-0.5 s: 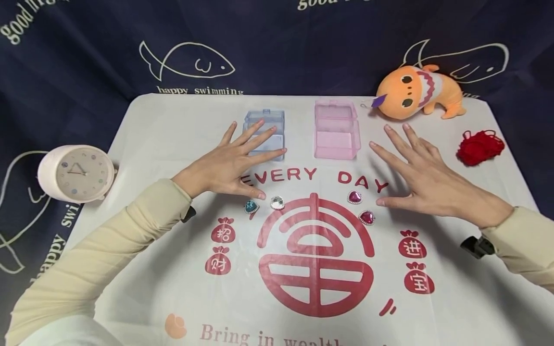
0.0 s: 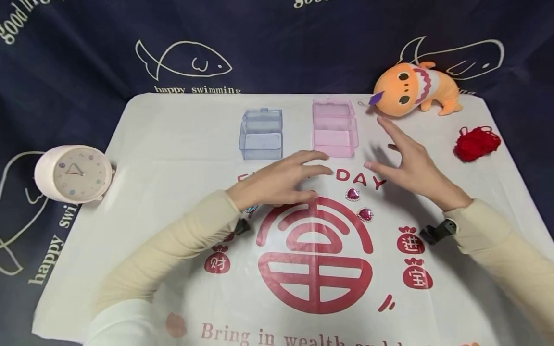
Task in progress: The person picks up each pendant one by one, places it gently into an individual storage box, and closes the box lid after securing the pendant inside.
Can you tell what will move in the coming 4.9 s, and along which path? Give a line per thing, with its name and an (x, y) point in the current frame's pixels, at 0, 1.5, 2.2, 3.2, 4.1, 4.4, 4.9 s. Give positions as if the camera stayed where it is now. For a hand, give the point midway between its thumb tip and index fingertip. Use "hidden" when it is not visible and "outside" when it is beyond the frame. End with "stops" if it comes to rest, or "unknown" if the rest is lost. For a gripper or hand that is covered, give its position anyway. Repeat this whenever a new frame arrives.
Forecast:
pink heart pendant: (353, 194) (348, 184) (341, 129) (342, 142) stops
left hand: (328, 184) (356, 187) (345, 134) (346, 144) (373, 208) (375, 216) (376, 220)
right hand: (378, 143) (360, 140) stops

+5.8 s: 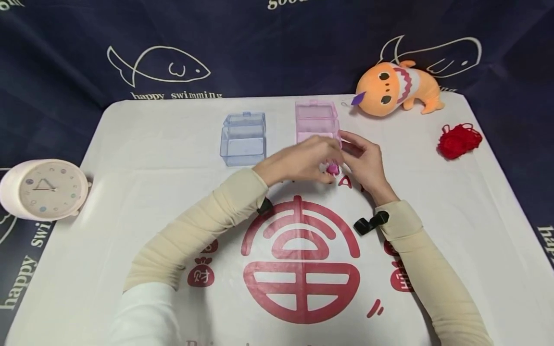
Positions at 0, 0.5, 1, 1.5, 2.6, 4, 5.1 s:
pink heart pendant: (332, 168) (314, 133) (313, 142) (313, 145) (307, 146) stops
blue heart pendant: (260, 209) (260, 209) (260, 209) (260, 209) (260, 209) (260, 197) (243, 176)
left hand: (343, 173) (320, 138) (317, 142) (317, 144) (269, 165) (267, 197) (252, 177)
right hand: (343, 140) (342, 141) (342, 141) (342, 141) (318, 132) (261, 143) (262, 144)

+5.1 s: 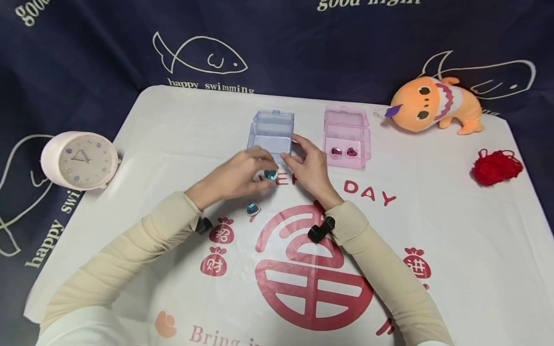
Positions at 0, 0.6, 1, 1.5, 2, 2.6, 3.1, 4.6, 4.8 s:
blue heart pendant: (270, 174) (271, 130) (278, 141) (280, 142) (282, 147) stops
blue heart pendant: (252, 209) (252, 209) (252, 209) (252, 209) (252, 209) (252, 209) (252, 209) (252, 208) (253, 197)
left hand: (280, 176) (281, 131) (287, 144) (287, 146) (288, 150) (289, 150) (283, 143) (261, 213) (262, 201)

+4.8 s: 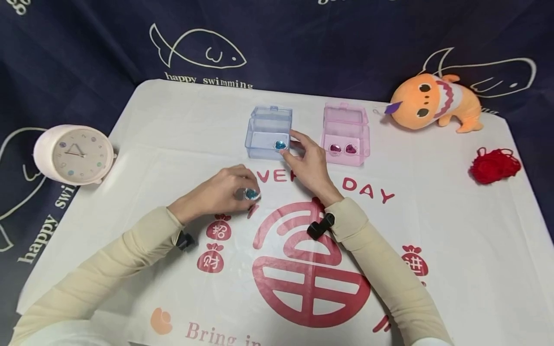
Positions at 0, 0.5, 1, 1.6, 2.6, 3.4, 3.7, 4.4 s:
blue heart pendant: (251, 194) (262, 142) (263, 131) (265, 140) stops
left hand: (260, 198) (270, 145) (271, 134) (271, 145) (272, 87) (249, 78) (254, 74) (255, 115)

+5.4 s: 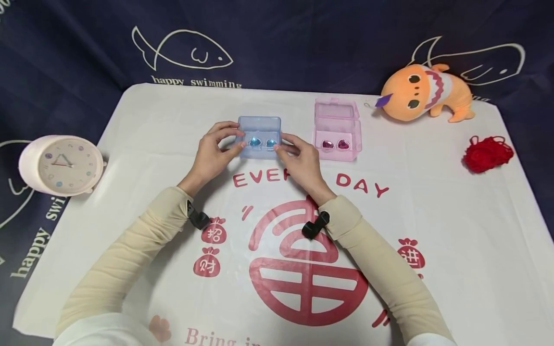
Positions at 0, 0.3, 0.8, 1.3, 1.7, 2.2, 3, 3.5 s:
left hand: (248, 140) (249, 132) (299, 85) (320, 103) (323, 103) (335, 75) (338, 102) (339, 128)
right hand: (282, 140) (286, 138) (358, 120) (365, 138) stops

